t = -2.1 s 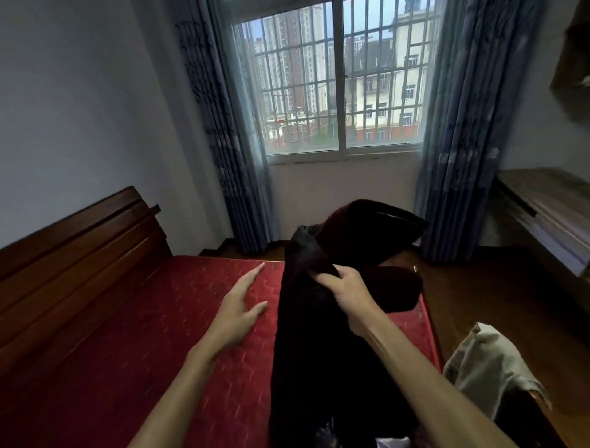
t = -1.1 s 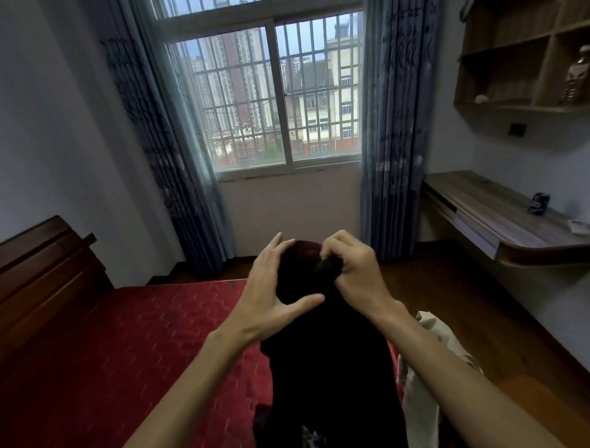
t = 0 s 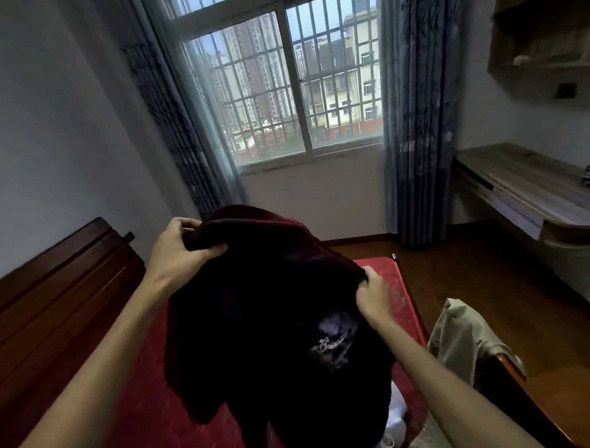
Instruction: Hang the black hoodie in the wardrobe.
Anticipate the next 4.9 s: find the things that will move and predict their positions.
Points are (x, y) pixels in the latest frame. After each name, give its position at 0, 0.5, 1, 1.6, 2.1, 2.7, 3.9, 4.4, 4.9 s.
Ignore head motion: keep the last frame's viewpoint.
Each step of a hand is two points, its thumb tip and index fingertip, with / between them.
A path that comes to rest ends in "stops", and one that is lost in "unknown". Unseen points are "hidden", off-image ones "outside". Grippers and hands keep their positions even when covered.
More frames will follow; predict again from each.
black and maroon zip hoodie: (277, 323) (349, 335) (386, 346) (302, 325) (216, 347) (203, 337) outside hidden hidden
left hand: (226, 244)/(203, 227) (307, 318)/(302, 276) (356, 275)/(345, 247) (266, 241)/(266, 200) (123, 248)/(117, 210) (71, 367)/(58, 308) outside unknown
right hand: (365, 287)/(350, 281) (327, 244)/(313, 236) (380, 246)/(366, 235) (342, 334)/(335, 300) (291, 331)/(277, 343) (246, 172)/(278, 165) (254, 310)/(275, 300) unknown

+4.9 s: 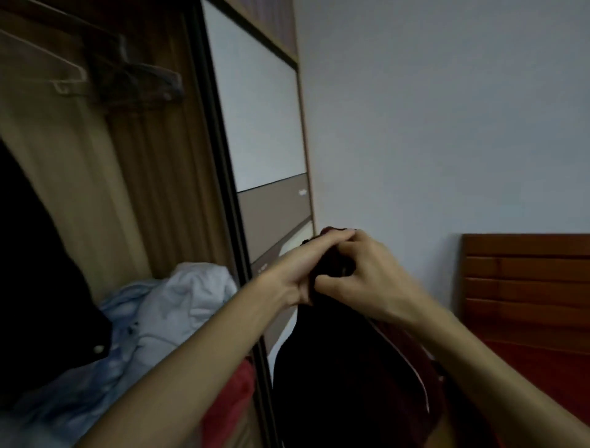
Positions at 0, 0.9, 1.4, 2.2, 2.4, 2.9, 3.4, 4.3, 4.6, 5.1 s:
black and maroon zip hoodie: (350, 365) (98, 242) (21, 226) (1, 306) (43, 327) (138, 340) (194, 352) (319, 327) (332, 315) (315, 313)
blue wire hanger: hidden outside outside (15, 169) (74, 237) (214, 271) (282, 293) (331, 326) (331, 314) (339, 299)
left hand: (354, 227)/(355, 248) (57, 188)/(64, 192) outside outside outside (115, 308)/(97, 314) (174, 284)/(181, 288) (311, 281)/(311, 288) (323, 276)/(328, 277) (329, 284)/(325, 279)
right hand: (318, 280)/(331, 278) (101, 121)/(88, 149) outside (63, 229)/(43, 208) (88, 231)/(87, 227) (203, 289)/(198, 274) (276, 258)/(268, 277) (333, 296)/(328, 291) (324, 282)/(320, 276) (342, 267)/(338, 260)

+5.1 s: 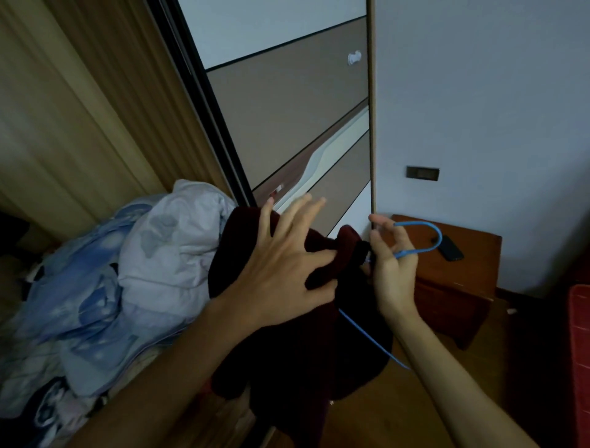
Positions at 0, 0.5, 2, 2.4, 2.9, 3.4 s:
black and maroon zip hoodie: (300, 328) (297, 331) (194, 376) (240, 376) (245, 330) (54, 258)
blue wire hanger: (360, 291) (336, 269) (210, 287) (207, 307) (202, 222) (28, 142)
left hand: (334, 280)/(333, 261) (303, 264)/(307, 245) (140, 314)/(145, 294) (156, 333)/(161, 306) (168, 291)/(159, 253) outside
right hand: (375, 233)/(370, 218) (385, 301)/(398, 294) (307, 372)/(310, 378) (337, 208)/(342, 229) (310, 220)/(313, 206) (100, 173)/(142, 209)

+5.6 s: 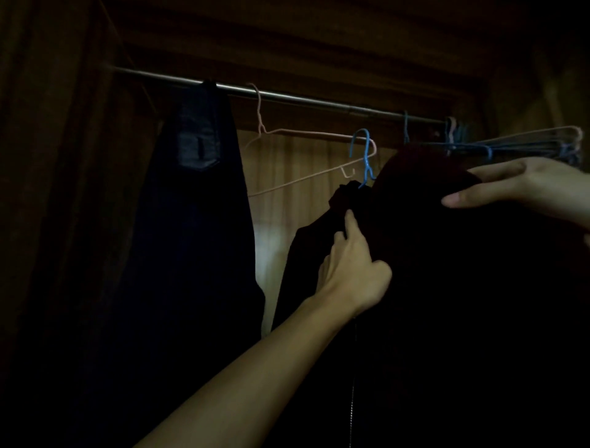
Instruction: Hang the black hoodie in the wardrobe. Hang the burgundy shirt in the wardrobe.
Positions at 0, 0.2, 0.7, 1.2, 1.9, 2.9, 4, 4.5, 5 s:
black and maroon zip hoodie: (415, 314) (472, 360) (521, 347) (391, 238) (372, 279) (444, 415) hidden hidden hidden
blue wire hanger: (367, 176) (405, 179) (405, 136) (361, 78) (342, 133) hidden hidden hidden hidden
left hand: (382, 265)/(354, 201) (403, 280)/(370, 214) (394, 229)/(363, 186) (349, 160)/(324, 127) (324, 231)/(303, 188) unknown
right hand: (460, 227)/(432, 210) (505, 231)/(475, 212) (471, 181)/(463, 159) (372, 101)/(387, 97) (381, 161)/(390, 157) unknown

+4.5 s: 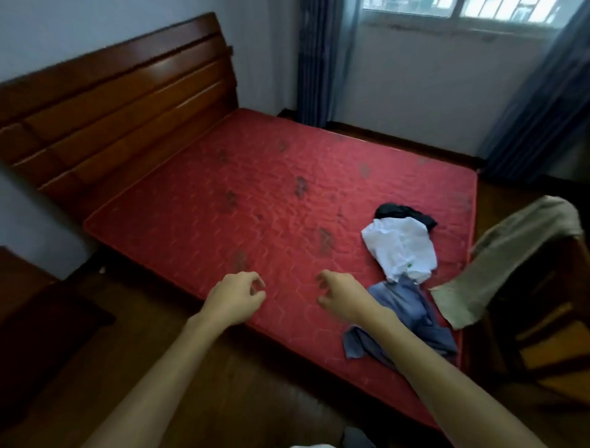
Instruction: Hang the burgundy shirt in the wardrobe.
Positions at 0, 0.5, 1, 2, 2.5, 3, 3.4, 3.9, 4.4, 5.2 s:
burgundy shirt: hidden hidden (492, 387) (492, 387) (492, 387) (497, 388) outside outside outside outside
left hand: (264, 291)/(266, 287) (429, 281)/(427, 280) (466, 264)/(465, 265) (495, 399)/(501, 397) (496, 418)/(492, 396) (494, 420)/(489, 406) (535, 374)/(549, 399) outside outside outside
right hand: (319, 296)/(317, 279) (488, 300)/(479, 287) (519, 309)/(513, 300) (526, 447)/(521, 442) unknown

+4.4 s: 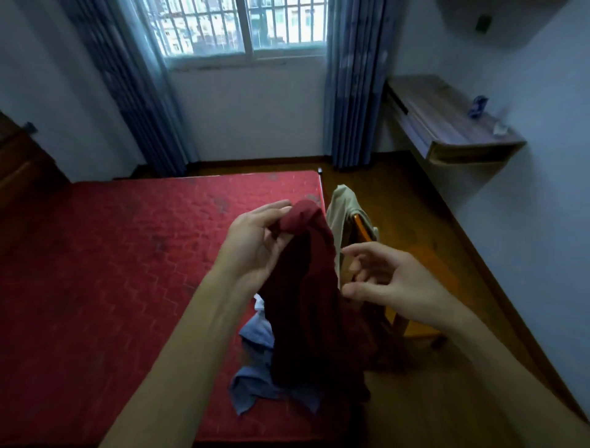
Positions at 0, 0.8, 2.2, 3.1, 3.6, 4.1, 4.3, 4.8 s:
burgundy shirt: (312, 305) (254, 302) (180, 265) outside outside hidden hidden hidden
left hand: (288, 216)/(296, 205) (252, 193)/(278, 167) outside outside outside unknown
right hand: (345, 292)/(339, 258) (238, 223)/(232, 190) (208, 162)/(220, 149) outside outside unknown

